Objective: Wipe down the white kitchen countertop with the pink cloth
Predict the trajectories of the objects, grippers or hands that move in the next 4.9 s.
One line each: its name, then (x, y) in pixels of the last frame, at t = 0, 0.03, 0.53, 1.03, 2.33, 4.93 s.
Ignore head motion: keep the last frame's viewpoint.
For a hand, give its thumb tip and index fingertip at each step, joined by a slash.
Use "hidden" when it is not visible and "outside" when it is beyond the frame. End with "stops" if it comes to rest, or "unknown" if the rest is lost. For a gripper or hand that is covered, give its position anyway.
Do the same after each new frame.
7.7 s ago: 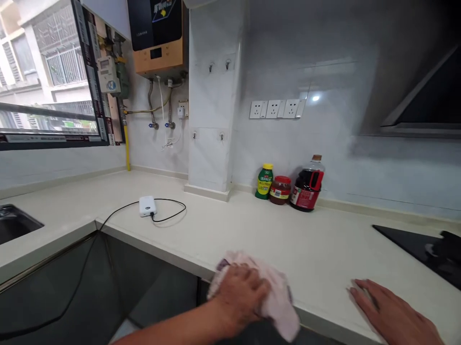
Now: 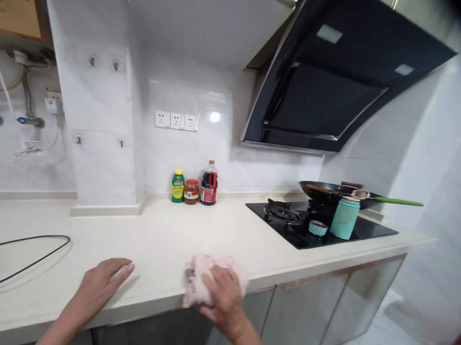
pink cloth: (212, 277) (223, 276) (300, 263) (152, 289) (205, 284) (227, 284)
left hand: (132, 267)/(132, 266) (132, 268)/(132, 266) (133, 270)/(134, 262) (130, 270)/(133, 262) (135, 273)/(135, 264) (228, 305)/(228, 276)
right hand: (199, 305)/(203, 277) (211, 298)/(215, 273) (284, 248)/(286, 248) (125, 332)/(131, 293) (194, 317)/(185, 279) (256, 272)/(246, 258)

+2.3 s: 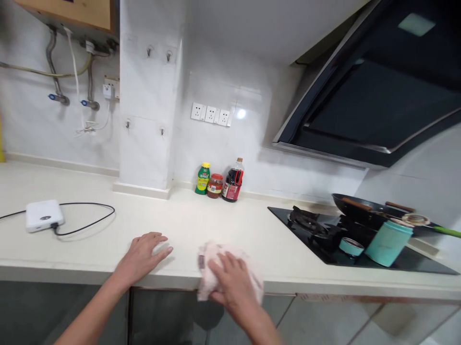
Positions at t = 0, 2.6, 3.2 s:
pink cloth: (227, 273) (248, 278) (108, 267)
left hand: (168, 249)/(167, 241) (248, 298)/(250, 272) (100, 284)/(112, 246)
right hand: (214, 300)/(208, 264) (275, 275)/(265, 260) (272, 273)/(263, 258)

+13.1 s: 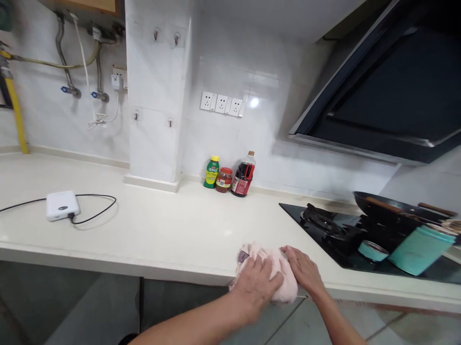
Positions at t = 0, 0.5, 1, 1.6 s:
pink cloth: (268, 272) (142, 263) (61, 248) (213, 268)
left hand: (271, 289)/(276, 275) (129, 279)/(135, 254) (53, 263)/(55, 244) (214, 289)/(220, 264)

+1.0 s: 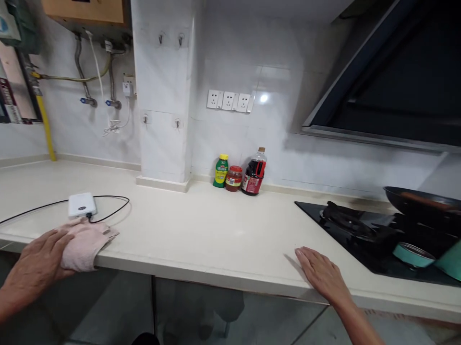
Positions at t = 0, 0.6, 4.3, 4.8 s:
pink cloth: (83, 243) (224, 267) (247, 199) (189, 218)
left hand: (76, 256)/(77, 240) (225, 288)/(231, 263) unknown
right hand: (303, 261)/(296, 254) (300, 256)/(294, 248) (240, 200)/(248, 198) (185, 226)/(180, 214)

